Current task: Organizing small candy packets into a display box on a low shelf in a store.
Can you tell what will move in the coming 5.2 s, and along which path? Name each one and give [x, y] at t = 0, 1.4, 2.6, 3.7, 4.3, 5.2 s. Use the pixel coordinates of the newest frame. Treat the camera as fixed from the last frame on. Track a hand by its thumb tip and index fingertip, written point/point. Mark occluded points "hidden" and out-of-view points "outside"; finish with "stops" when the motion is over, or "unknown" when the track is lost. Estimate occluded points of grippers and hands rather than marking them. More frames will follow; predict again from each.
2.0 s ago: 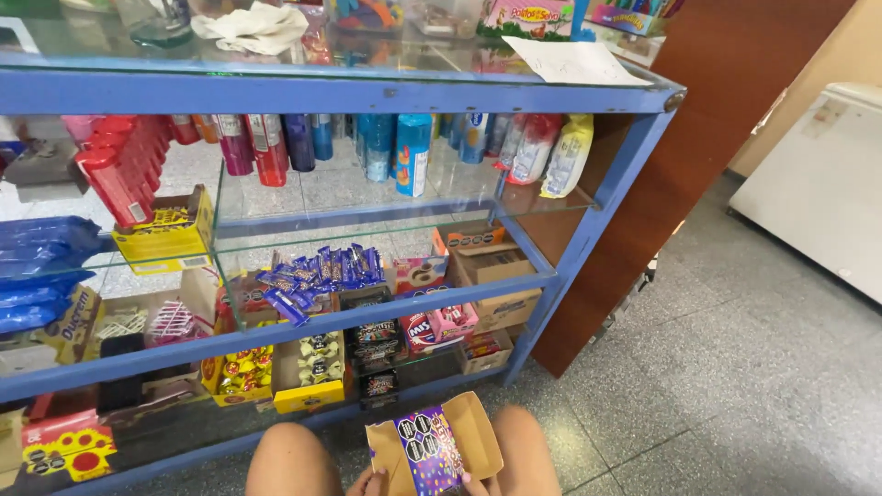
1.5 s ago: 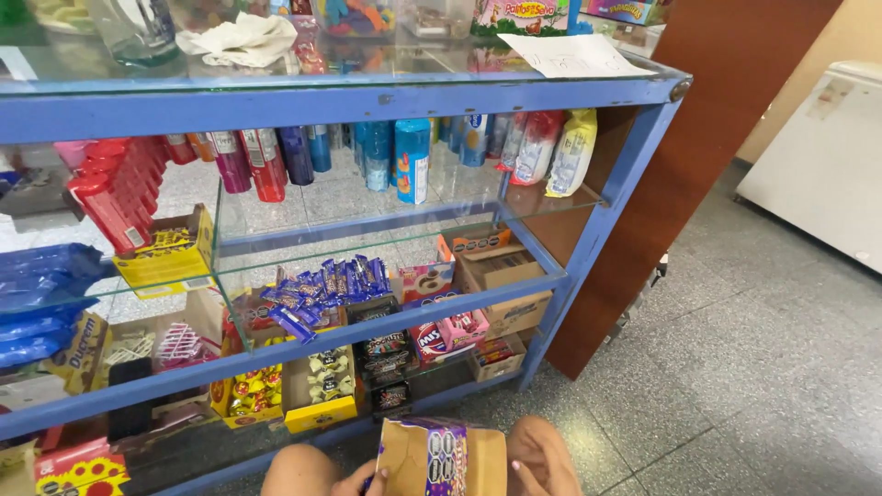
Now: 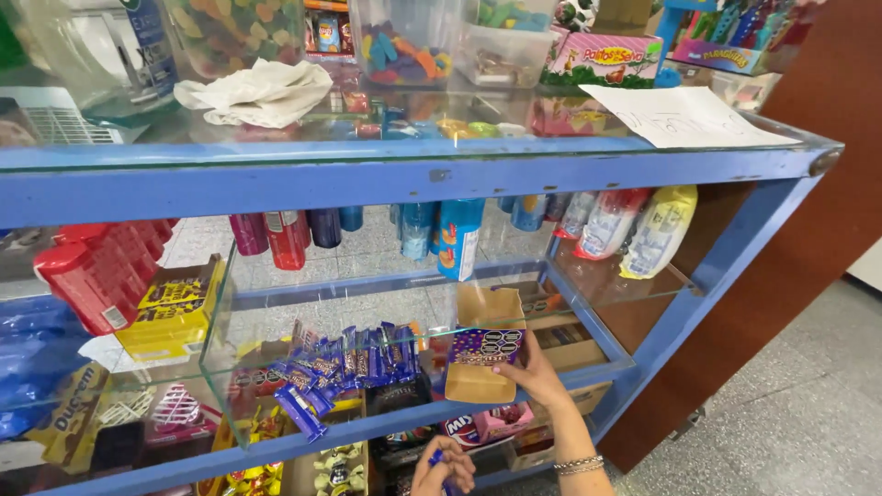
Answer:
purple candy packet: [436, 457] [461, 447] [457, 454] [479, 369] stops
left hand: [453, 453]/[461, 456] [435, 444]/[453, 442] [448, 458]/[439, 427] [414, 421]/[417, 414] [365, 413]/[372, 376] [440, 451]/[439, 440]
right hand: [493, 365]/[509, 322] [483, 445]/[481, 457] [460, 458]/[465, 453] [495, 420]/[492, 407] [458, 447]/[451, 434] [449, 444]/[454, 457]

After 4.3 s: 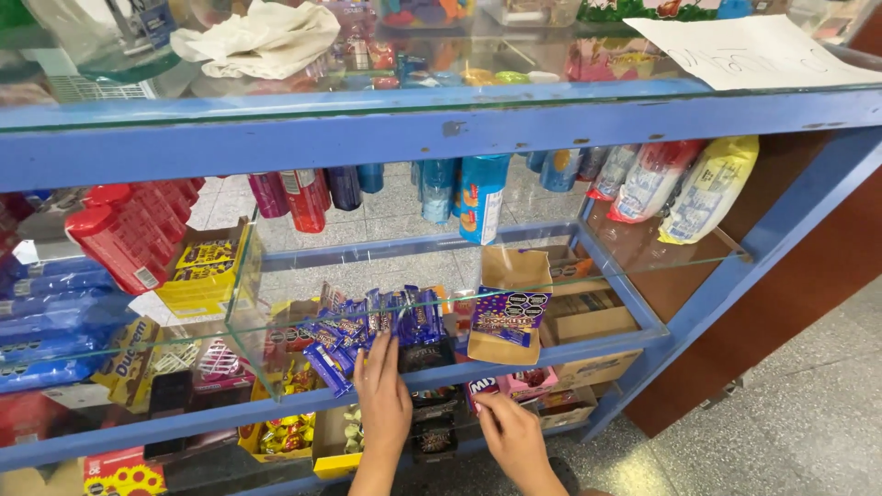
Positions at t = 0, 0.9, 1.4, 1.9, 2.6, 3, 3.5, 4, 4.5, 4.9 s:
purple candy packet: hidden [475, 406] [466, 402] [514, 364] [502, 337] stops
purple candy packet: [327, 369] [327, 369] [327, 369] [327, 369] [327, 369] [327, 369] [327, 369] [327, 369] [358, 418] [455, 422]
left hand: [389, 373]/[396, 338] [464, 412]/[462, 401] [440, 395]/[452, 388] [429, 390]/[435, 382] [441, 390]/[447, 387] [438, 389]/[446, 386] [431, 383]/[436, 380] [414, 380]/[415, 371] [357, 420]/[361, 395] [453, 413]/[440, 425]
right hand: [481, 409]/[475, 396] [472, 406]/[477, 418] [490, 395]/[483, 407] [539, 377]/[539, 360] [499, 372]/[514, 351] [501, 370]/[517, 356] [493, 372]/[503, 352] [493, 376]/[499, 354] [466, 407]/[461, 392] [455, 425]/[464, 430]

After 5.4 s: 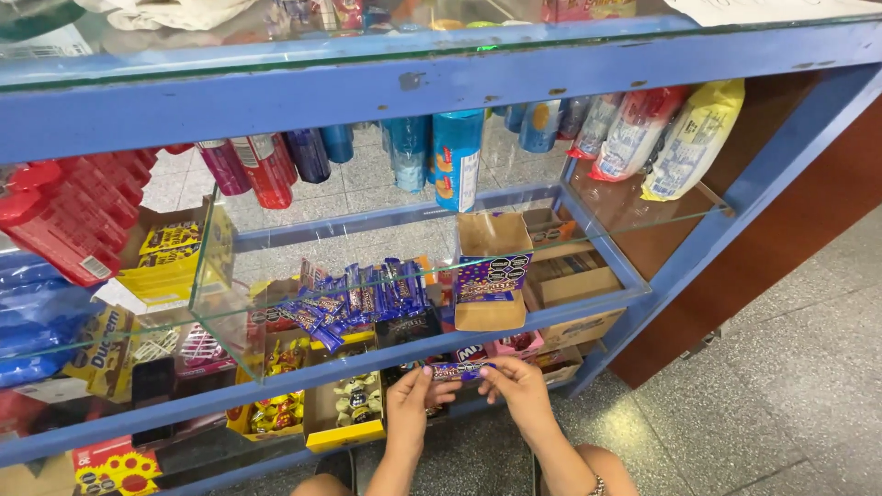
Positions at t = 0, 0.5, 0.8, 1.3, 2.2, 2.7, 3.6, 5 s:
purple candy packet: [459, 371] [465, 373] [465, 374] [458, 373] [487, 324] [482, 315] [479, 304] [494, 299]
left hand: [430, 367]/[444, 374] [449, 385]/[447, 359] [459, 380]/[452, 362] [430, 371]/[438, 362] [444, 384]/[447, 368] [439, 388]/[446, 372] [450, 394]/[457, 382] [367, 350]/[338, 331]
right hand: [482, 370]/[479, 368] [482, 370]/[486, 361] [460, 372]/[483, 338] [484, 361]/[472, 364] [497, 329]/[491, 319] [477, 336]/[478, 326] [472, 341]/[467, 313] [484, 345]/[480, 329]

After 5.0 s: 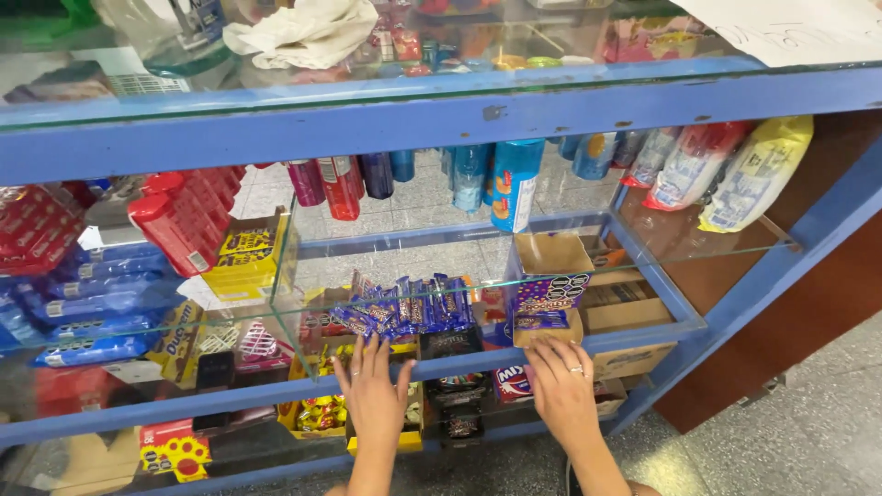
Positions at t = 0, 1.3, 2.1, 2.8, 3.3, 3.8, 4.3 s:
purple candy packet: hidden [496, 390] [503, 379] [554, 311] [529, 324] stops
purple candy packet: hidden [335, 350] [335, 350] [335, 350] [341, 344] [348, 338] [393, 354]
left hand: [413, 361]/[387, 341] [471, 392]/[474, 381] [455, 381]/[465, 381] [455, 378]/[463, 377] [371, 355]/[347, 336] [354, 361]/[340, 342] [397, 371]/[387, 347]
right hand: [528, 367]/[525, 350] [493, 393]/[497, 398] [526, 388]/[518, 392] [569, 341]/[567, 327] [514, 391]/[502, 380] [562, 367]/[549, 346] [522, 355]/[513, 349]

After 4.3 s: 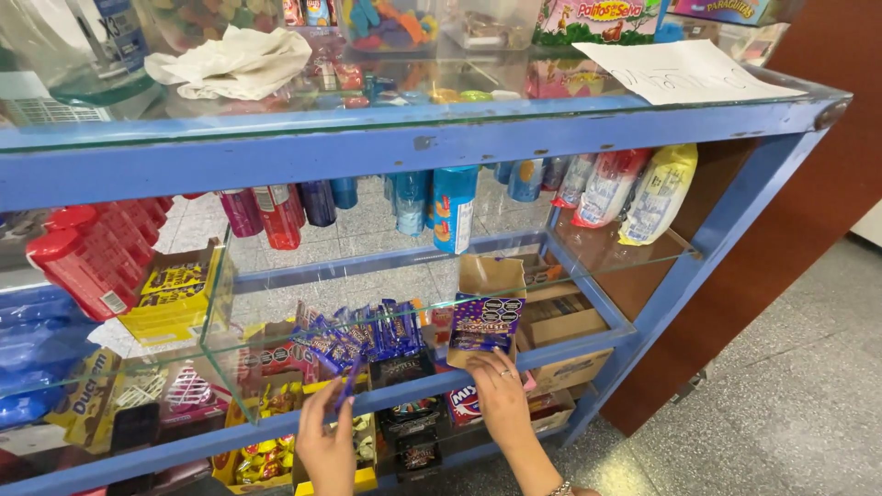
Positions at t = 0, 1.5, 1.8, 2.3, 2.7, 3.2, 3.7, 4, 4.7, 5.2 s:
purple candy packet: [345, 386] [448, 437] [461, 434] [459, 415] [479, 365] [475, 350] stops
purple candy packet: hidden hidden hidden hidden hidden hidden hidden hidden [478, 392] [464, 412]
left hand: [350, 403]/[338, 380] [432, 415]/[439, 427] [442, 422]/[444, 423] [427, 411]/[428, 397] [426, 410]/[432, 404] [426, 408]/[433, 406] [374, 389]/[373, 377] [354, 387]/[355, 368] [458, 460]/[481, 436] [440, 428]/[446, 426]
right hand: [475, 374]/[466, 368] [443, 441]/[446, 445] [450, 442]/[451, 441] [481, 416]/[475, 404] [503, 376]/[500, 369] [471, 378]/[470, 350] [472, 391]/[464, 374] [457, 418]/[448, 398] [472, 401]/[464, 391] [467, 406]/[461, 421]

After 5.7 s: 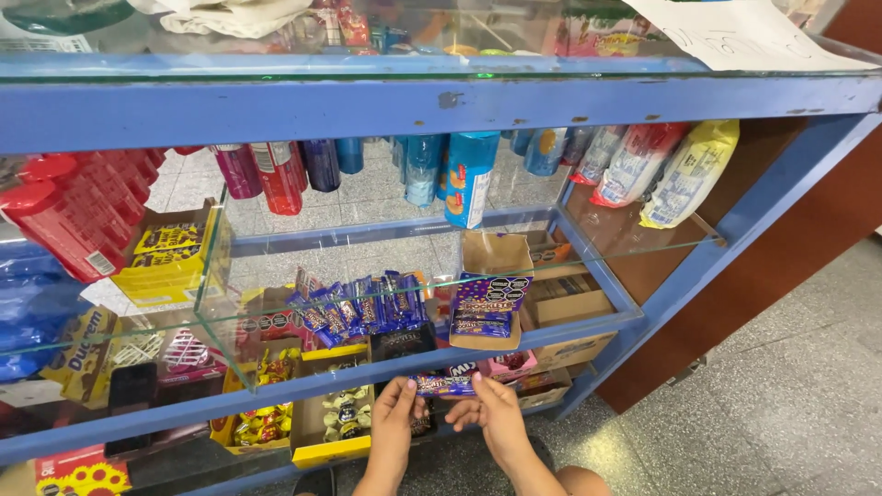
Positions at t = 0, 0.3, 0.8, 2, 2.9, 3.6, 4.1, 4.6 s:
purple candy packet: [446, 386] [450, 381] [485, 340] [479, 335] [477, 330] stops
left hand: [412, 381]/[416, 398] [425, 389]/[425, 386] [435, 383]/[440, 377] [461, 383]/[469, 349] [458, 383]/[469, 353] [455, 388]/[469, 351] [424, 372]/[439, 354] [323, 358]/[321, 328]
right hand: [473, 375]/[469, 395] [474, 381]/[470, 379] [508, 352]/[515, 334] [483, 354]/[483, 338] [475, 355]/[465, 329] [476, 353]/[469, 332] [482, 364]/[468, 342] [470, 399]/[456, 378]

